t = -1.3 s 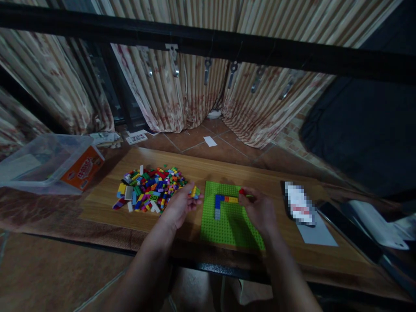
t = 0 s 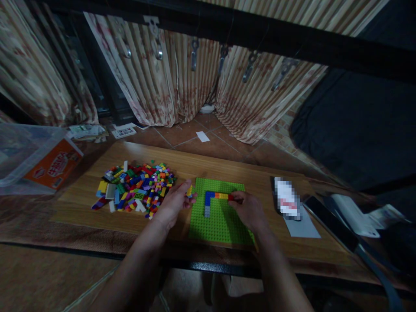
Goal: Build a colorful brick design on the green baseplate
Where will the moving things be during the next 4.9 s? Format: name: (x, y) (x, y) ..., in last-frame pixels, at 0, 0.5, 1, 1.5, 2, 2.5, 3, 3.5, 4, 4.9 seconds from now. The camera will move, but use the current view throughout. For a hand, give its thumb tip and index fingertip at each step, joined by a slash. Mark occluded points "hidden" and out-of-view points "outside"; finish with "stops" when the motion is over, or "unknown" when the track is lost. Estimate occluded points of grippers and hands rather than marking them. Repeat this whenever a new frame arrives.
handful of small colorful bricks: (190, 194) (190, 193) (190, 193) (190, 193) (190, 194) (195, 193) (205, 198) (205, 209) (195, 199) (186, 190)
small green brick: hidden hidden hidden hidden hidden hidden (211, 198) (220, 197) (229, 197) (228, 210)
left hand: (193, 181)/(193, 188) (193, 180)/(193, 188) (194, 180)/(194, 188) (193, 180)/(193, 188) (195, 181)/(194, 188) (195, 182)/(200, 189) (207, 187)/(211, 198) (214, 195)/(212, 207) (200, 185)/(202, 195) (194, 182)/(194, 192)
right hand: (232, 201)/(230, 197) (229, 207)/(226, 202) (229, 204)/(228, 196) (226, 199)/(231, 201) (225, 200)/(232, 202) (227, 198)/(231, 205) (209, 206)/(208, 191) (208, 205)/(205, 208) (227, 196)/(224, 192) (229, 213)/(232, 212)

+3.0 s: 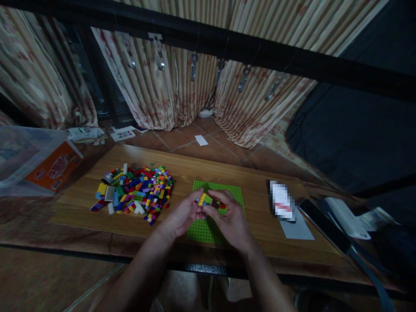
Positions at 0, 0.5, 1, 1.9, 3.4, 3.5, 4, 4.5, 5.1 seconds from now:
handful of small colorful bricks: (203, 200) (203, 210) (194, 201) (185, 192) (184, 193) (184, 193) (195, 197) (202, 203) (205, 204)
small green brick: (209, 200) (218, 200) (226, 199) (226, 212) (223, 211) (223, 211) (224, 211) hidden hidden
left hand: (205, 190)/(209, 200) (212, 197)/(210, 209) (198, 187)/(200, 197) (193, 185)/(193, 194) (193, 185)/(193, 195) (193, 186)/(193, 194) (195, 185)/(201, 193) (202, 189)/(209, 198) (207, 193)/(209, 204)
right hand: (207, 208)/(206, 194) (206, 207)/(203, 209) (224, 198)/(221, 194) (227, 215)/(229, 214) (224, 209)/(228, 215) (224, 210)/(228, 214) (224, 208)/(229, 216) (208, 211)/(205, 198) (203, 209)/(201, 204)

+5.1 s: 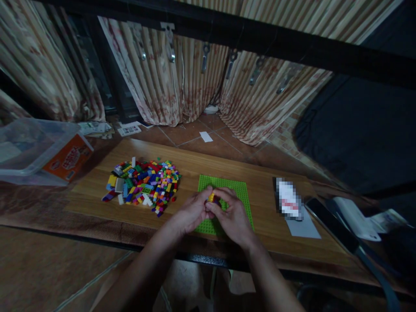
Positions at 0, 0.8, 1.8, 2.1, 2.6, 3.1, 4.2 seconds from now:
handful of small colorful bricks: (212, 198) (181, 190) (179, 198) (175, 194) (180, 201) (178, 202) (174, 199)
orange brick: hidden hidden hidden (188, 186) (189, 188) (183, 196) (178, 188)
small yellow brick: (211, 198) (197, 193) hidden hidden hidden hidden hidden
long light blue brick: hidden (181, 193) (178, 198) (174, 193) hidden hidden (173, 199)
left hand: (214, 187)/(216, 198) (180, 176)/(185, 184) (183, 182)/(184, 194) (176, 181)/(183, 186) (188, 184)/(188, 195) (187, 185)/(184, 198) (180, 181)/(181, 193)
right hand: (209, 202)/(207, 197) (194, 195)/(193, 193) (179, 191)/(176, 191) (189, 189)/(187, 186) (188, 191)/(184, 198) (185, 193)/(180, 199) (184, 195)/(183, 183)

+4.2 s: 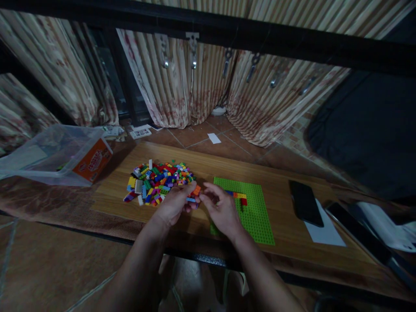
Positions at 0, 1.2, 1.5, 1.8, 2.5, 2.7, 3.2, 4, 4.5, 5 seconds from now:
handful of small colorful bricks: (193, 200) (213, 205) (212, 206) (212, 207) hidden hidden hidden hidden (216, 206) (219, 203)
orange brick: (197, 190) (247, 217) (248, 215) (248, 216) (248, 217) (247, 215) (245, 215) stops
long light blue brick: (192, 200) (213, 204) (213, 205) hidden hidden hidden hidden hidden hidden (225, 204)
left hand: (199, 183)/(199, 195) (222, 195)/(219, 200) (222, 195)/(219, 200) (222, 196)/(219, 200) (222, 197)/(221, 201) (224, 198)/(222, 203) (229, 203)/(228, 207) (226, 200)/(223, 203) (225, 193)/(220, 199) (222, 191)/(231, 195)
right hand: (202, 197)/(201, 185) (250, 221)/(245, 216) (250, 219)/(246, 213) (251, 215)/(247, 217) (253, 222)/(242, 215) (254, 219)/(244, 206) (249, 217)/(245, 207) (245, 211)/(253, 215) (243, 212)/(249, 222) (249, 204)/(245, 199)

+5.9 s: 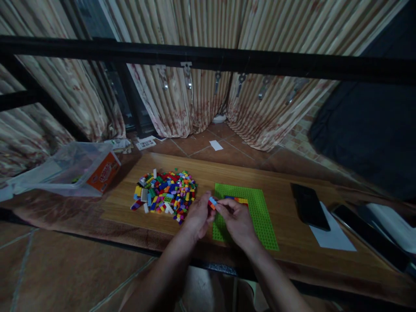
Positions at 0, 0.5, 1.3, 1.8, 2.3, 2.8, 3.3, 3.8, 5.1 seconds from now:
long light blue brick: (213, 201) (205, 197) (200, 198) stops
long white brick: hidden hidden hidden hidden (156, 187) (207, 199) (207, 204) (200, 207) (200, 207)
left hand: (212, 190)/(215, 202) (200, 192)/(202, 197) (153, 192)/(158, 185) (144, 200)/(141, 201) (162, 189)/(162, 194) (206, 202)/(205, 203) (180, 199)/(182, 199) (169, 196)/(174, 191) (166, 202)/(167, 197)
right hand: (217, 206)/(213, 207) (207, 203)/(204, 201) (206, 207)/(205, 202) (202, 209)/(201, 205) (198, 205)/(196, 203) (204, 198)/(203, 202) (205, 207)/(205, 200) (205, 208)/(201, 203) (202, 211)/(198, 204)

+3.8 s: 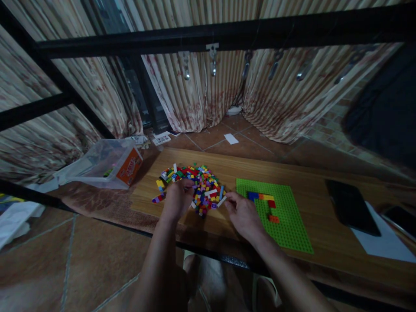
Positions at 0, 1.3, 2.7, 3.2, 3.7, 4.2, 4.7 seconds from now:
long lime green brick: hidden hidden (229, 205) (258, 210) (266, 213) stops
left hand: (191, 189)/(195, 185) (187, 196)/(188, 190) (227, 209)/(228, 204) (255, 211)/(253, 201) (251, 203)/(251, 197) (262, 211)/(256, 194) (261, 212)/(255, 194)
right hand: (228, 203)/(223, 197) (225, 206)/(221, 198) (230, 209)/(222, 202) (261, 214)/(256, 210) (269, 217)/(265, 212) stops

